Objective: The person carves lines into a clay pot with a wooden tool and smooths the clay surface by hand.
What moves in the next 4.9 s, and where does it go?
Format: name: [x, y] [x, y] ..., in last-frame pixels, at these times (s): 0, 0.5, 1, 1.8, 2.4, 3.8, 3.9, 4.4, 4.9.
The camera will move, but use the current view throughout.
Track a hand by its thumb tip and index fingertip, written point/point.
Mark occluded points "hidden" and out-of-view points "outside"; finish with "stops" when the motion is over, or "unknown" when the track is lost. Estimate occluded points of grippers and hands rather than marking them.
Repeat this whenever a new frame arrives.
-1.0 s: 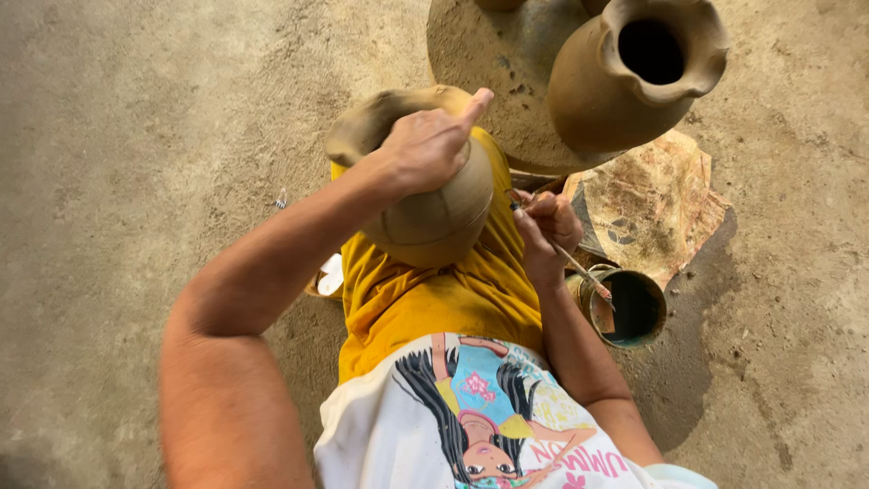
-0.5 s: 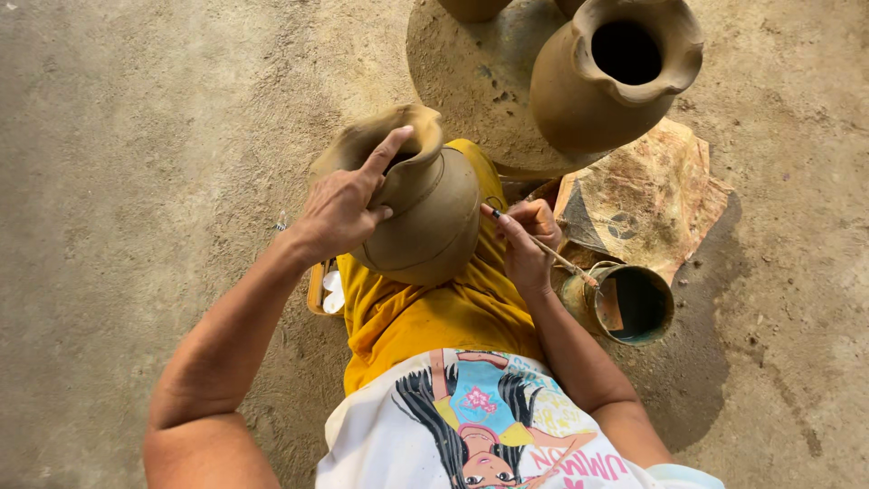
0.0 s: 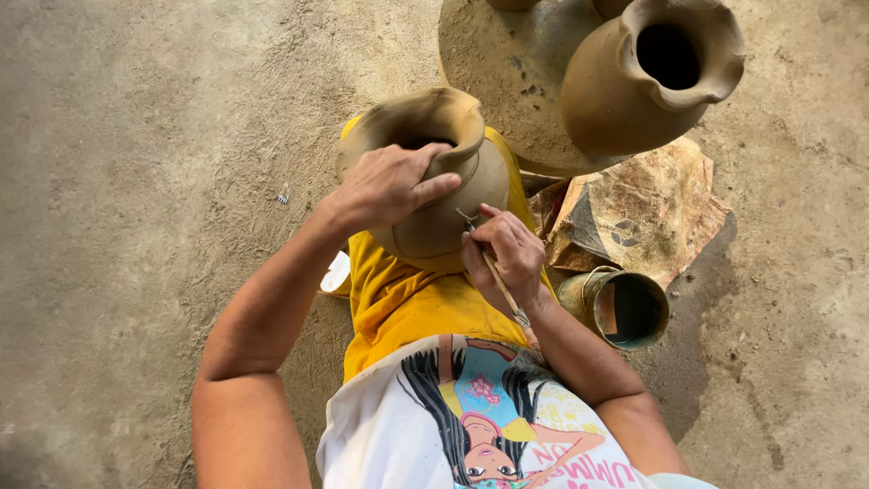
wooden carving tool with wire loop: [497, 277] [514, 268] [512, 268] [506, 271] [506, 279] [563, 287] [572, 279] [555, 280] [496, 275]
left hand: [458, 181]/[446, 150] [485, 172]/[457, 165] [487, 166]/[466, 150] [482, 170]/[464, 151] [471, 154]/[461, 128] [454, 163]/[459, 91] [449, 167]/[465, 96] [416, 198]/[471, 107] [478, 169]/[480, 110]
right hand: [467, 230]/[477, 238] [477, 224]/[487, 224] [475, 220]/[485, 223] [478, 227]/[488, 233] [484, 232]/[489, 242] [527, 237]/[536, 246] [535, 234]/[546, 243] [524, 233]/[530, 243] [470, 231]/[478, 233]

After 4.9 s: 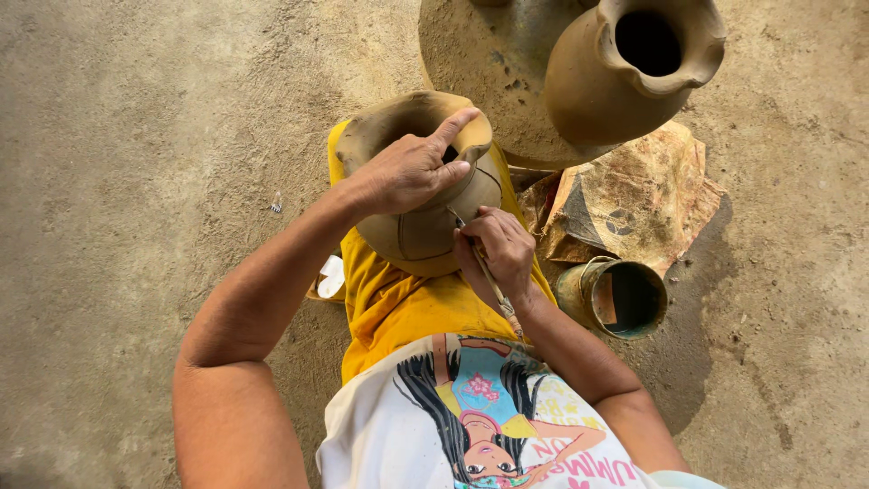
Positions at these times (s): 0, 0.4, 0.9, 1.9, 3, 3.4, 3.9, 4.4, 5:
wooden carving tool with wire loop: [487, 273] [489, 269] [486, 267] [492, 265] [488, 275] [487, 278] [490, 282] [593, 247] [533, 183]
left hand: [465, 165]/[466, 105] [469, 167]/[470, 105] [471, 175]/[464, 124] [473, 176]/[451, 80] [470, 155]/[441, 54] [467, 145]/[434, 44] [467, 146]/[436, 44] [424, 218]/[393, 163] [367, 221]/[342, 186]
right hand: [460, 229]/[468, 231] [457, 220]/[465, 227] [455, 224]/[463, 229] [457, 221]/[466, 223] [468, 228]/[473, 240] [470, 233]/[478, 249] [471, 237]/[482, 256] [575, 207]/[555, 199] [503, 136]/[482, 127]

